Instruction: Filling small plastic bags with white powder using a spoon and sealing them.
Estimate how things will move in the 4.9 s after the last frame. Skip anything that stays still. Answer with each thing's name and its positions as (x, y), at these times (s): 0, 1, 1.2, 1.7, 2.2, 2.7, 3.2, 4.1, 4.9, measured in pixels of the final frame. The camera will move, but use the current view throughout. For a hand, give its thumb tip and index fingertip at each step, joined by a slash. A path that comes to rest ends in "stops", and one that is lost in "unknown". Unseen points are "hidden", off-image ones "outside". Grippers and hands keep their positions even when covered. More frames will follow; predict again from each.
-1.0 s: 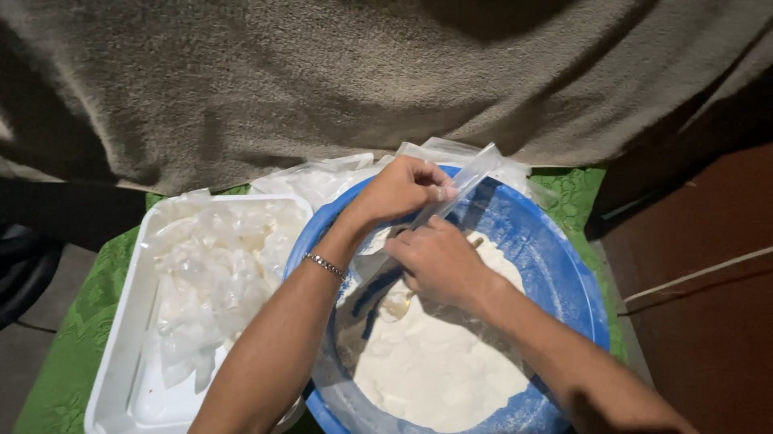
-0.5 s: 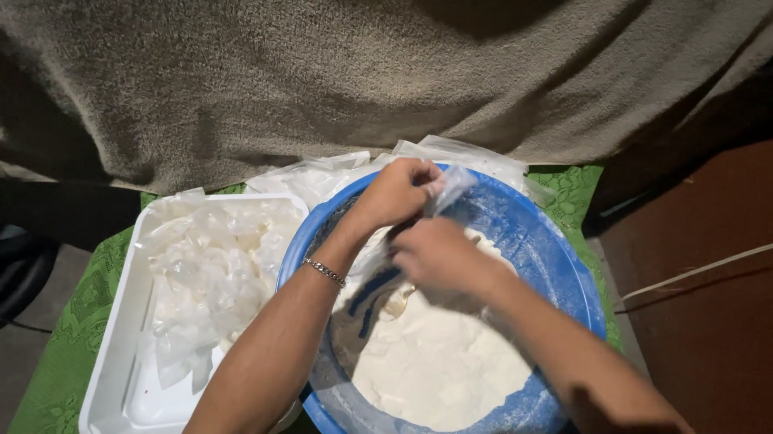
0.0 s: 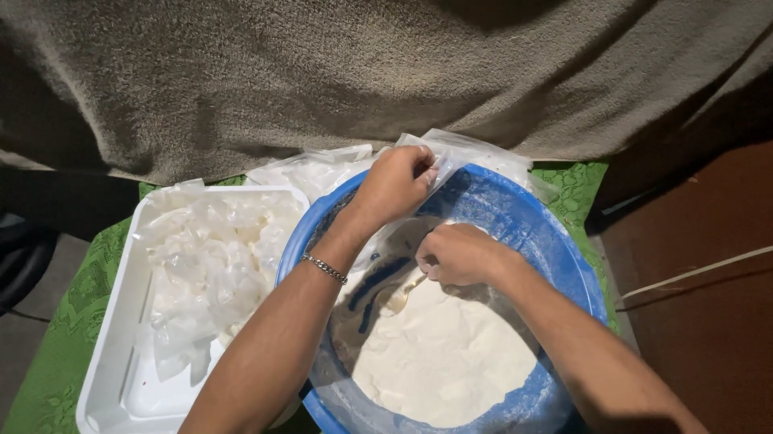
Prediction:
narrow clear plastic bag: (411, 207) (395, 209) (397, 209) (395, 212) (396, 211) (393, 214) (405, 226) (419, 240) (420, 241)
gold metal spoon: (420, 278) (464, 224) (476, 222) (433, 267) (436, 234) (431, 229) (509, 238) (551, 224) (540, 230)
left hand: (435, 175)/(436, 165) (422, 158)/(422, 152) (423, 160)/(422, 154) (424, 161)/(423, 154) (424, 163)/(424, 158) (420, 161)/(417, 158) (437, 192)/(434, 197) (455, 225)/(446, 224) (457, 216)/(446, 223)
right hand: (431, 275)/(433, 273) (471, 233)/(468, 228) (481, 227)/(479, 224) (442, 268)/(441, 267) (440, 235)/(440, 238) (436, 233)/(433, 233) (516, 245)/(514, 243) (557, 231)/(561, 233) (549, 236)/(548, 236)

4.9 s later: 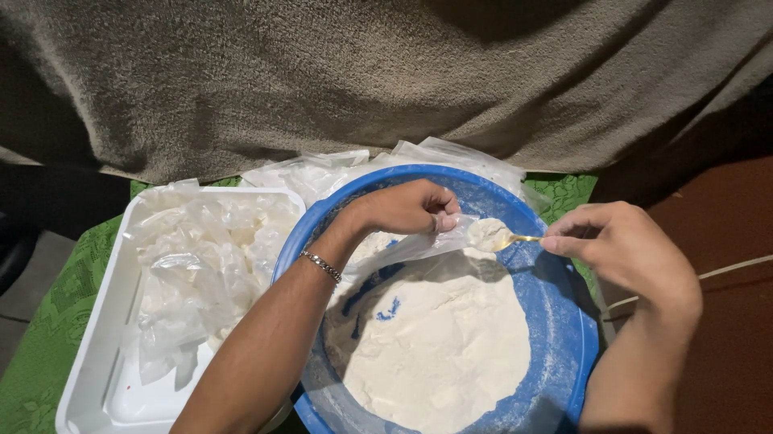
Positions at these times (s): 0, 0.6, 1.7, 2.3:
gold metal spoon: (536, 239) (521, 239) (511, 226) (518, 211)
left hand: (455, 223)/(445, 229) (448, 219)/(449, 224) (450, 226)/(471, 226) (451, 229)/(469, 212)
right hand: (545, 245)/(544, 244) (526, 244)/(528, 243) (512, 229)/(521, 224) (519, 215)/(530, 209)

